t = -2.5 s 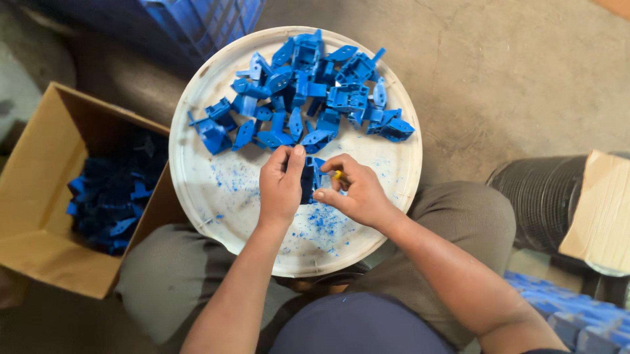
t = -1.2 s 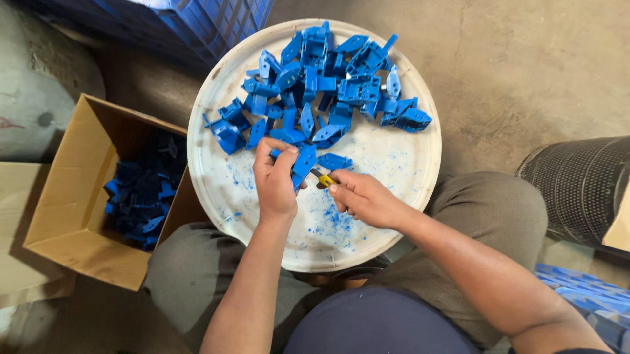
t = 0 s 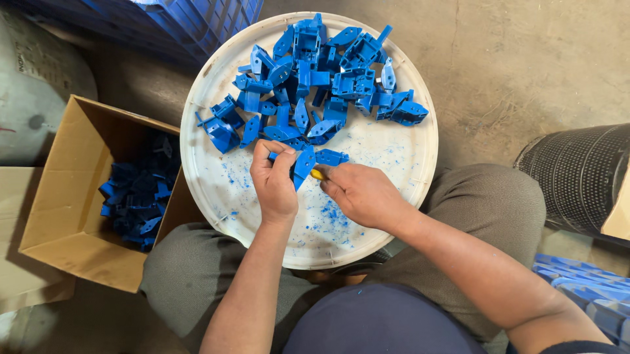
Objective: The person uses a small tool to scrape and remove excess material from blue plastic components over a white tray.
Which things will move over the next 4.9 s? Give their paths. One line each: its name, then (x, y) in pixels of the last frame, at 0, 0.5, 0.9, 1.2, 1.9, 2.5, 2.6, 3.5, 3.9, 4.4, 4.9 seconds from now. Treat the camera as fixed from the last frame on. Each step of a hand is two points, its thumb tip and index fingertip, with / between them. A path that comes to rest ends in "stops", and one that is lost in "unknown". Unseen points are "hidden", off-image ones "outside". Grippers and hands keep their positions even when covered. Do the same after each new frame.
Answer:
blue plastic housing part: (300, 165) (300, 165) (302, 167) (304, 170) (305, 159) (301, 170) (300, 170) (300, 162) (316, 165) (300, 176) (306, 178)
yellow utility knife: (319, 175) (325, 170) (319, 182) (322, 184) (333, 162) (318, 178) (314, 189) (343, 156) (342, 145) (325, 181) (323, 183)
left hand: (288, 151)/(285, 156) (288, 152)/(283, 157) (291, 152)/(287, 157) (294, 155)/(289, 159) (290, 149)/(292, 143) (293, 155)/(288, 160) (291, 156)/(287, 161) (289, 151)/(286, 154) (334, 187)/(320, 153) (322, 198)/(313, 160) (321, 204)/(320, 167)
right hand: (324, 187)/(329, 185) (329, 178)/(327, 174) (326, 187)/(334, 190) (330, 189)/(337, 192) (338, 165)/(327, 173) (325, 188)/(333, 189) (320, 194)/(328, 202) (338, 172)/(331, 175) (339, 158)/(333, 156) (331, 188)/(329, 177) (329, 192)/(330, 180)

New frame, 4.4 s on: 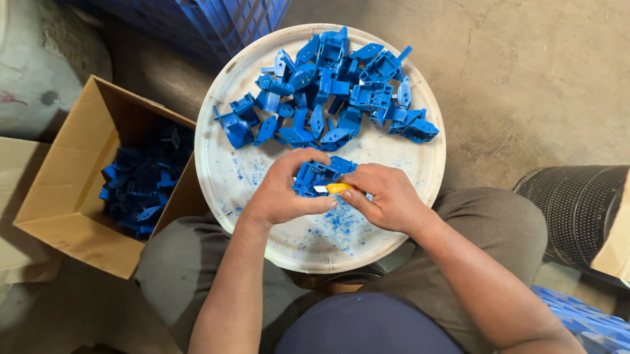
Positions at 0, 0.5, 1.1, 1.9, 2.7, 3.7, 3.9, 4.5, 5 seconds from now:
left hand: (333, 204)/(328, 166) (332, 210)/(334, 174) (340, 197)/(330, 169) (348, 188)/(330, 163) (348, 197)/(333, 164) (343, 195)/(328, 163) (340, 197)/(328, 164) (335, 191)/(332, 167) (334, 192)/(329, 167)

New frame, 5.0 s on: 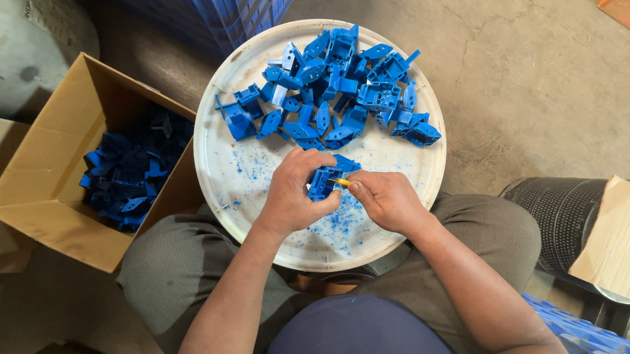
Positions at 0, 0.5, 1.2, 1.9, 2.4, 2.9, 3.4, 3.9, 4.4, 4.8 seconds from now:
yellow utility knife: (343, 182) (340, 176) (339, 176) (336, 171) (339, 174) (344, 175) (339, 177) (337, 190) (344, 188) (340, 191)
left hand: (336, 191)/(334, 166) (342, 191)/(330, 164) (356, 189)/(333, 162) (349, 181)/(329, 160) (352, 186)/(330, 159) (349, 190)/(325, 157) (349, 189)/(326, 160) (343, 199)/(334, 172) (340, 205)/(334, 170) (340, 209)/(336, 175)
right hand: (349, 185)/(348, 187) (345, 186)/(341, 166) (352, 183)/(348, 183) (342, 181)/(339, 186) (349, 185)/(342, 178) (350, 184)/(346, 170) (350, 189)/(342, 170) (345, 194)/(345, 195) (349, 193)/(347, 180) (344, 199)/(345, 182)

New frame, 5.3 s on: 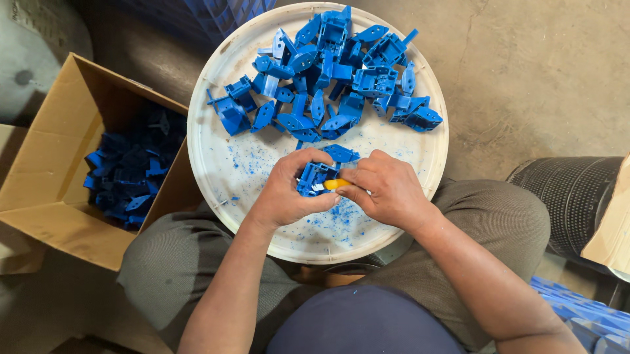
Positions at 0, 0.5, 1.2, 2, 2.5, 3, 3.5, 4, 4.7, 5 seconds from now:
blue plastic housing part: (317, 179) (316, 177) (319, 178) (317, 181) (341, 204) (361, 188) (321, 205) (327, 210) (333, 218) (334, 217)
yellow utility knife: (336, 184) (335, 179) (334, 184) (355, 177) (359, 187) (392, 179) (371, 195) (362, 207) stops
left hand: (336, 200)/(332, 168) (340, 193)/(330, 164) (338, 201)/(331, 166) (338, 212)/(326, 166) (344, 216)/(343, 188) (339, 193)/(321, 165) (318, 184)/(320, 176) (329, 193)/(332, 187) (337, 202)/(338, 198) (338, 201)/(338, 198)
right hand: (342, 192)/(343, 178) (343, 191)/(342, 174) (342, 189)/(344, 186) (357, 184)/(349, 181) (351, 201)/(352, 172) (376, 195)/(368, 175) (372, 203)/(356, 180) (349, 224)/(351, 199) (343, 225)/(365, 216) (342, 224)/(369, 216)

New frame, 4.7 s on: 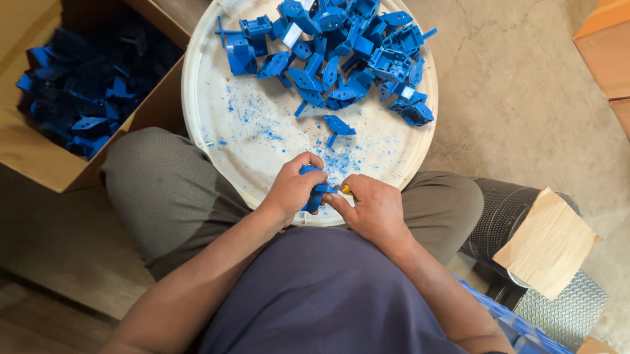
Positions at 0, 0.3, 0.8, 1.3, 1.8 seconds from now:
blue plastic housing part: (314, 189) (315, 188) (315, 189) (313, 175) (323, 183)

